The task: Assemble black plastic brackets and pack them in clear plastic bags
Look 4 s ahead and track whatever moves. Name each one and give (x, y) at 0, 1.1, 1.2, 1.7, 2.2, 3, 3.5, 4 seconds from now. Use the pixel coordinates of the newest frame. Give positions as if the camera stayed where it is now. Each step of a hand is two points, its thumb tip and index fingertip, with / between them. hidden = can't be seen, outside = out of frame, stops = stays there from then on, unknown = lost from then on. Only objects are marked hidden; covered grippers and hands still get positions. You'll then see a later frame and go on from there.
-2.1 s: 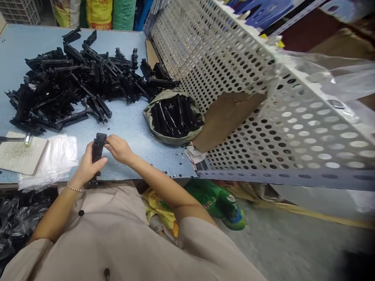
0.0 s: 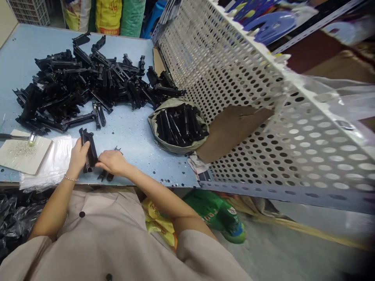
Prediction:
black plastic bracket: hidden (89, 145) (81, 152) (97, 158) hidden hidden (110, 156) (110, 156)
black plastic bracket: (81, 120) (81, 120) (81, 120) (78, 123) (82, 148) (79, 155) (97, 158) (97, 158)
black plastic bracket: (102, 102) (102, 102) (102, 102) (102, 102) (102, 102) (102, 102) (103, 103) (87, 147)
right hand: (95, 162)/(99, 161) (97, 135)/(97, 147) (90, 158)/(95, 160) (89, 121)/(85, 118) (93, 151)/(91, 149) (85, 178)/(91, 172) (111, 110)/(108, 106) (95, 147)/(93, 142)

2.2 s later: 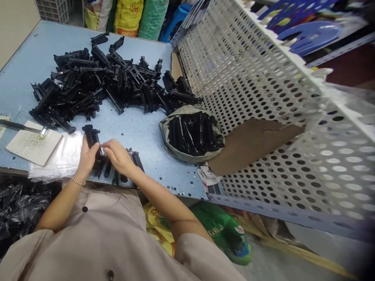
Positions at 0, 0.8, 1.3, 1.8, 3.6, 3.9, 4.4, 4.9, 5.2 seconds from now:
black plastic bracket: (94, 144) (90, 151) (108, 156) stops
black plastic bracket: (114, 102) (114, 102) (116, 102) (99, 143) (102, 150) (101, 147) (77, 143) (77, 161) (75, 156)
left hand: (98, 141)/(88, 128) (89, 142)/(85, 140) (98, 152)/(95, 152) (99, 139)/(97, 129) unknown
right hand: (103, 148)/(100, 146) (91, 174)/(98, 169) (123, 109)/(120, 105) (105, 144)/(103, 139) (102, 167)/(102, 159) (103, 161)/(102, 156) (86, 151)/(84, 152) (92, 162)/(89, 169) (88, 159)/(85, 165)

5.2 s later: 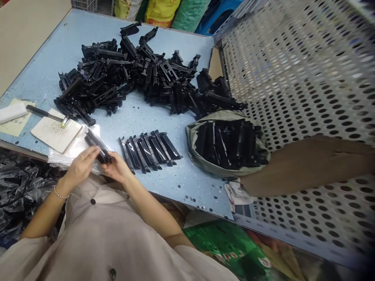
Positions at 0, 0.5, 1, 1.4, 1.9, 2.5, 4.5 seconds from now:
black plastic bracket: (139, 155) (139, 155) (134, 152) (132, 154) (115, 144) (132, 156) hidden
black plastic bracket: (128, 155) (128, 155) (125, 156) (125, 152) (111, 146) (122, 155) hidden
black plastic bracket: (98, 147) (59, 190) hidden hidden hidden hidden hidden
clear plastic bag: (95, 143) (60, 187) hidden hidden hidden hidden hidden
clear plastic bag: hidden (99, 155) (99, 155) (96, 149) (98, 152) (106, 152) hidden
left hand: (89, 160)/(100, 148) (54, 206)/(61, 198) (59, 177)/(57, 178) (101, 154)/(100, 157) (98, 152)/(97, 153) (96, 153)/(102, 144) unknown
right hand: (106, 153)/(101, 158) (119, 161)/(119, 153) (134, 162)/(134, 154) (129, 160)/(127, 155) (110, 153)/(110, 151) (122, 166)/(120, 161) (112, 146)/(113, 146)

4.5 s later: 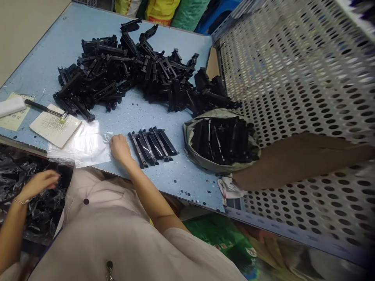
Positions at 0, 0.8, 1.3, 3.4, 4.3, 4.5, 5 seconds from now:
black plastic bracket: (154, 145) (154, 145) (154, 145) (123, 150) (139, 140) (145, 139) (146, 139)
black plastic bracket: (147, 148) (147, 148) (146, 145) (113, 154) (129, 139) (135, 138) (137, 138)
clear plastic bag: (101, 146) (106, 142) (112, 149) (91, 165) (113, 146) (115, 147) (116, 149)
right hand: (111, 142)/(112, 142) (108, 142)/(113, 137) (143, 153)/(144, 147) (115, 163)/(108, 154) (126, 148)/(126, 147) (132, 148)/(129, 146) (136, 146)/(136, 145)

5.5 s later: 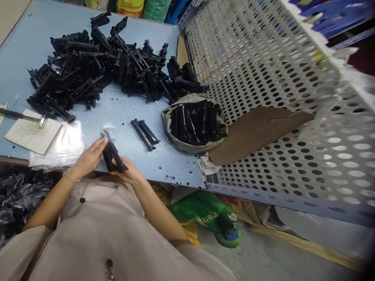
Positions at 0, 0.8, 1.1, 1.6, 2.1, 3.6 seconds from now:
black plastic bracket: (149, 132) (149, 132) (149, 132) (149, 132) (145, 133) (91, 142)
black plastic bracket: (142, 135) (142, 135) (142, 135) (142, 135) (139, 136) (84, 146)
black plastic bracket: (115, 155) (83, 156) (76, 151) hidden hidden hidden
black plastic bracket: (108, 155) (79, 157) (73, 152) hidden hidden hidden
clear plastic bag: (109, 144) (80, 153) (74, 149) hidden hidden hidden
clear plastic bag: hidden hidden hidden (67, 146) (67, 146) (72, 141)
left hand: (98, 154)/(108, 140) (87, 177)/(97, 173) (80, 177)/(74, 161) unknown
right hand: (110, 160)/(109, 160) (92, 171)/(93, 165) (75, 165)/(80, 164) (116, 149)/(114, 148) (144, 140)/(145, 139) (88, 150)/(87, 154)

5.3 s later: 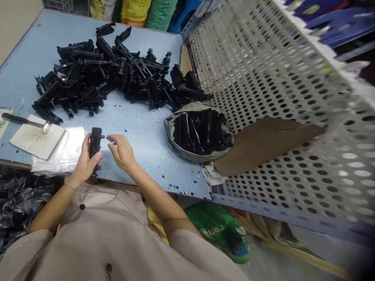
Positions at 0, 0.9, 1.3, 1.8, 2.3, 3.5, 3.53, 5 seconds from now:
black plastic bracket: hidden (102, 156) (104, 160) (104, 161) (104, 162) (102, 163) (102, 163) (92, 156)
right hand: (108, 146)/(104, 143) (115, 150)/(114, 160) (117, 154)/(118, 165) (114, 159)/(119, 165) (111, 163)/(120, 165) (108, 163)/(115, 168) (108, 162)/(116, 166) (97, 148)/(104, 152)

